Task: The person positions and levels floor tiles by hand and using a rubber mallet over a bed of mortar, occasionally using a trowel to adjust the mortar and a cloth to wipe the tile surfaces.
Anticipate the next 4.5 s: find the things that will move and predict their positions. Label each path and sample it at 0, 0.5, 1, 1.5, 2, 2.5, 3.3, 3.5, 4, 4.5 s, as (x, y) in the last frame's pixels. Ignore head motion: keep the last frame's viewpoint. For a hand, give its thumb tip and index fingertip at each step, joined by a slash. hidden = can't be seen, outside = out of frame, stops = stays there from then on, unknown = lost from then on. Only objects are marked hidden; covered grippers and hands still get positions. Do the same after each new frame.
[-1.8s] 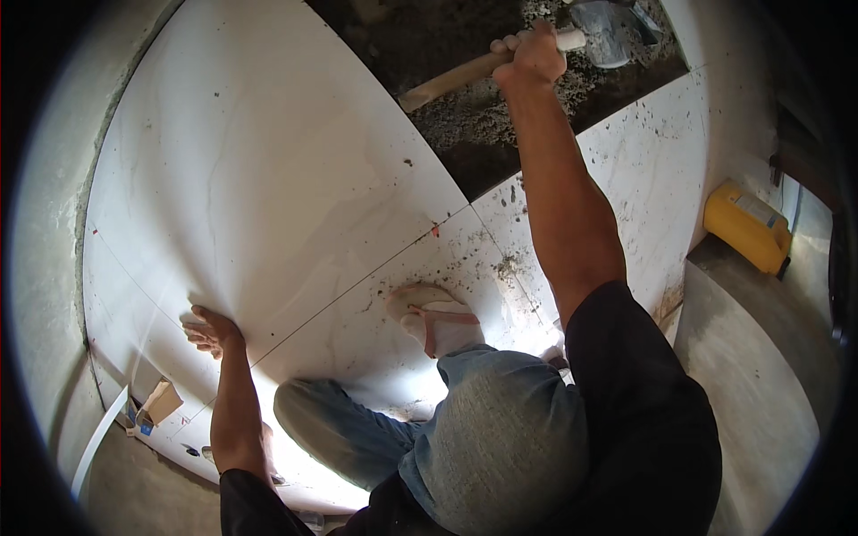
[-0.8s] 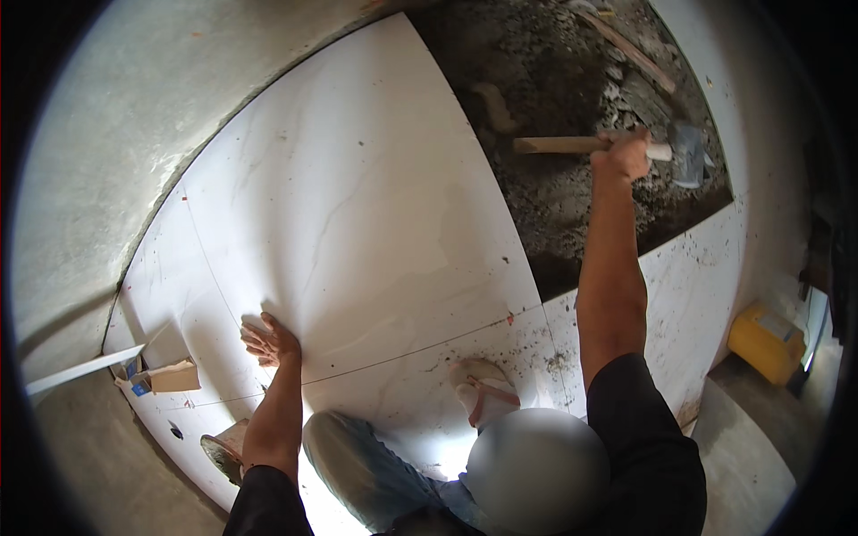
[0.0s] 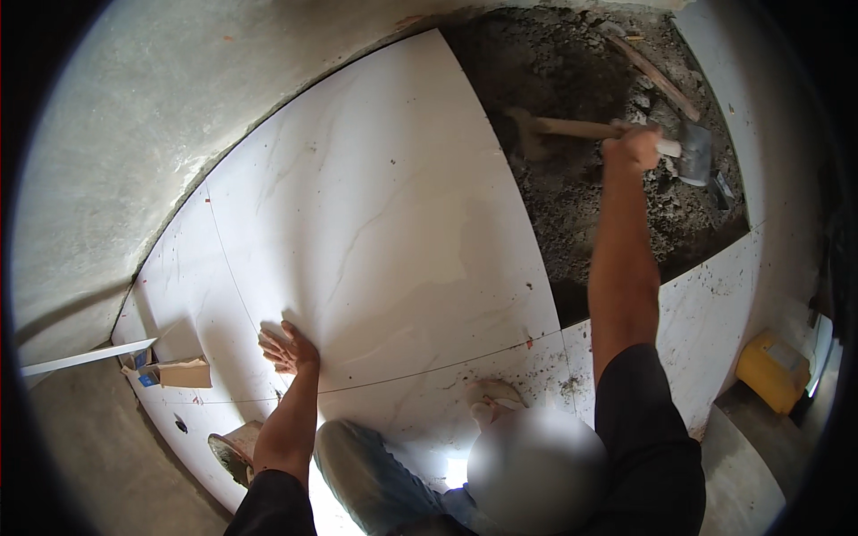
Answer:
rubber mallet with wooden handle: (669, 147) (614, 64) (552, 76) (557, 137) (568, 223) (404, 190) (395, 193) (391, 192) (291, 143) (292, 139)
left hand: (285, 320)/(261, 330) (288, 322)/(264, 333) (295, 321)/(268, 332) (287, 299)/(258, 306) (240, 196)/(215, 202) (233, 182)/(214, 175) (269, 175)/(243, 170) (258, 189)/(232, 194) (249, 199)/(223, 214) unknown
right hand: (648, 126)/(638, 126) (605, 63)/(599, 77) (527, 77)/(529, 92) (545, 144)/(554, 157) (565, 249)/(568, 247) (400, 212)/(411, 214) (389, 215)/(405, 219) (387, 210)/(400, 215) (295, 170)/(321, 172) (284, 161)/(307, 166)

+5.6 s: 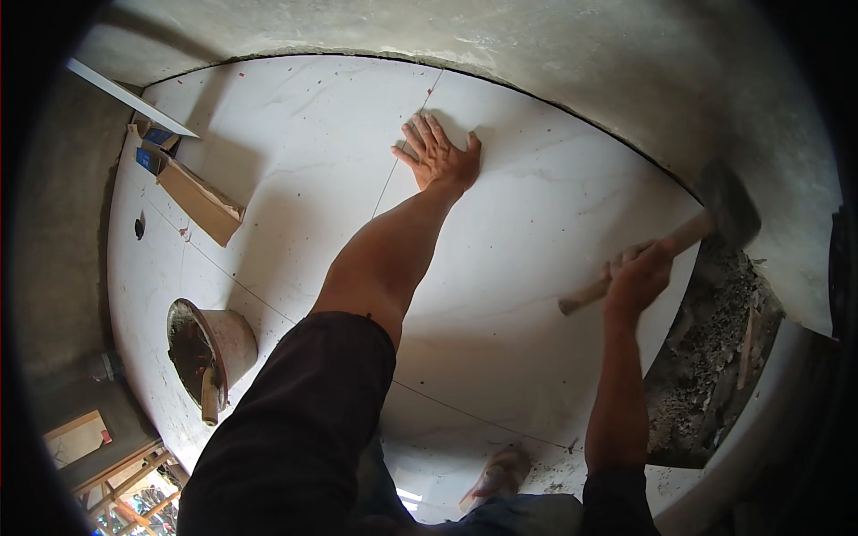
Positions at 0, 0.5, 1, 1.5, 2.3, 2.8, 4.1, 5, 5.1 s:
rubber mallet with wooden handle: (690, 232) (614, 205) (602, 233) (624, 265) (629, 304) (630, 302) (561, 358) (665, 400) (576, 391)
right hand: (646, 239)/(623, 257) (612, 237)/(600, 249) (615, 254)/(601, 277) (602, 287)/(590, 309) (619, 309)/(604, 326) (618, 307)/(604, 323) (551, 371)/(545, 385) (601, 404)/(578, 408) (565, 420)/(579, 410)

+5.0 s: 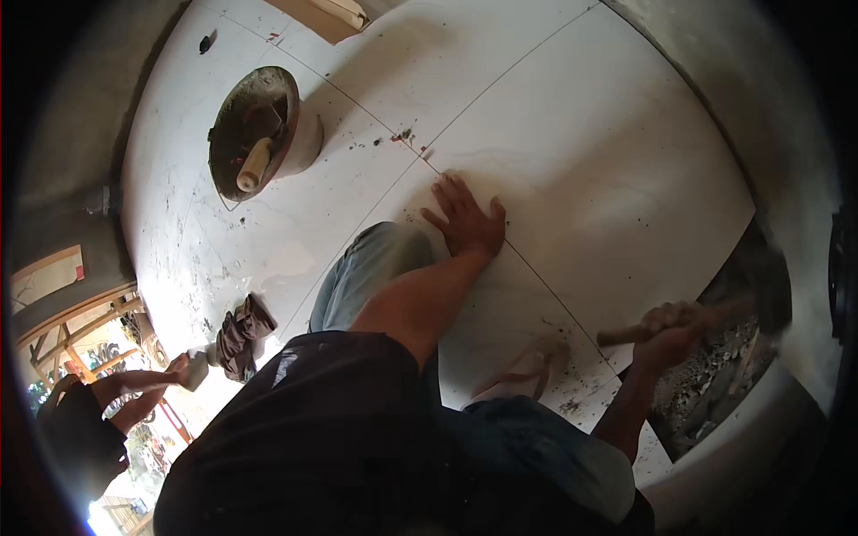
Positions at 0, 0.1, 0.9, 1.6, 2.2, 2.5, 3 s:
rubber mallet with wooden handle: (727, 311) (650, 285) (643, 293) (687, 297) (592, 303) (592, 392) (525, 428)
right hand: (674, 299)/(649, 302) (636, 310)/(642, 310) (633, 323)/(632, 324) (622, 333)/(629, 334) (594, 324)/(586, 343) (571, 412)/(564, 422) (505, 450)/(505, 463)

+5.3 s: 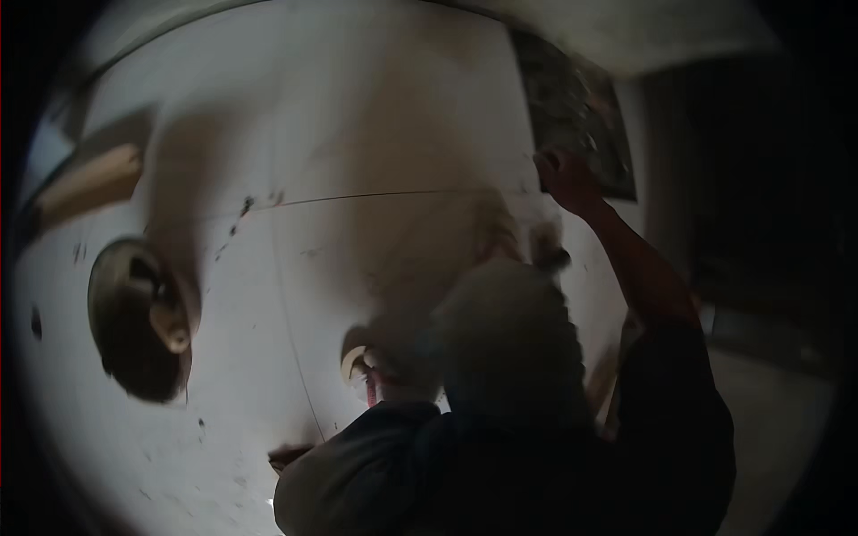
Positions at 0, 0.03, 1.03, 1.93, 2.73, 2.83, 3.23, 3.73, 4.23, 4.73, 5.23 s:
metal putty knife: (560, 323) (560, 323) (545, 361) (605, 266) (396, 119) (359, 161) (322, 194) (415, 199) (331, 120) (293, 154) (287, 143)
brown cloth rag: (288, 457) (288, 457) (318, 351) (304, 342) (319, 368) (320, 367) (322, 364) (322, 364) (323, 335) stops
left hand: (256, 424)/(224, 429) (251, 407)/(216, 408) (321, 352)/(338, 333) (326, 327)/(340, 314) (369, 401)/(362, 405) (369, 391)/(362, 398) (370, 376)/(363, 391) (369, 377)/(362, 393) (311, 326)/(306, 329) (272, 244)/(240, 237) (279, 253)/(242, 239)
right hand: (554, 171)/(560, 173) (567, 186)/(571, 188) (546, 389)/(556, 377) (611, 277)/(619, 281) (451, 144)/(455, 135) (417, 165)/(420, 155) (367, 196)/(370, 183) (454, 202)/(449, 188) (386, 112)/(386, 99) (329, 115)/(313, 115) (315, 106)/(314, 106)

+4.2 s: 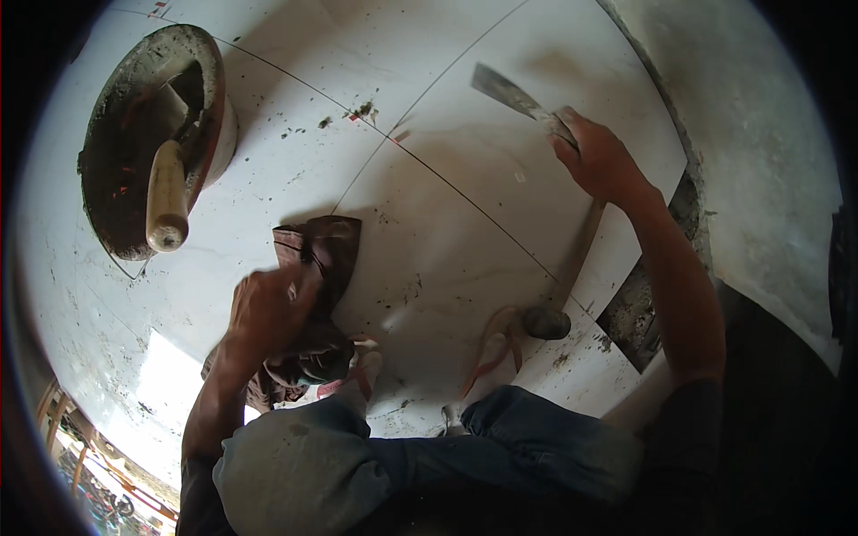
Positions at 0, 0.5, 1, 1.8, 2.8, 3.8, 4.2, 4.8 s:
rubber mallet with wooden handle: (567, 281) (567, 281) (567, 281) (567, 281) (567, 281) (513, 311) (529, 307) (530, 303)
metal putty knife: (520, 102) (442, 99) (442, 85) outside hidden hidden (567, 390) (567, 390)
brown cloth rag: (311, 315) (311, 315) (311, 315) (311, 315) (282, 381) (298, 370) stops
small red tile spacer: (401, 137) (401, 137) (401, 137) (401, 137) (401, 137) (384, 132) stops
left hand: (317, 283)/(308, 278) (334, 163)/(305, 130) (333, 177)/(306, 134) (335, 176)/(307, 134) (292, 347)/(275, 321) (377, 156)/(375, 136) (352, 152)/(374, 138) (368, 145)/(376, 138)
right hand: (557, 135)/(562, 122) (491, 84)/(476, 71) (481, 64)/(479, 63) outside (593, 306)/(603, 285) (526, 329)/(533, 321) (534, 325)/(537, 315) (537, 323)/(540, 319)

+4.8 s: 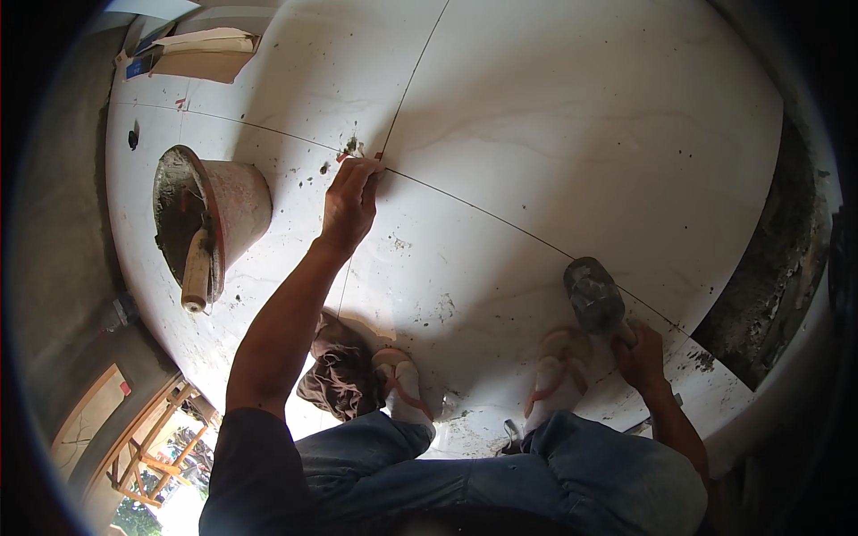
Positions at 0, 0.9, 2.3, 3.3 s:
rubber mallet with wooden handle: (610, 316) (613, 314) (762, 272) hidden
small red tile spacer: (378, 157) (396, 168) stops
left hand: (378, 172)/(381, 165) (371, 170)/(369, 173) (522, 184)/(507, 131) (536, 188)/(512, 133)
right hand: (616, 340)/(623, 334) (616, 340)/(623, 331) (751, 280)/(740, 283) (768, 283)/(759, 282)

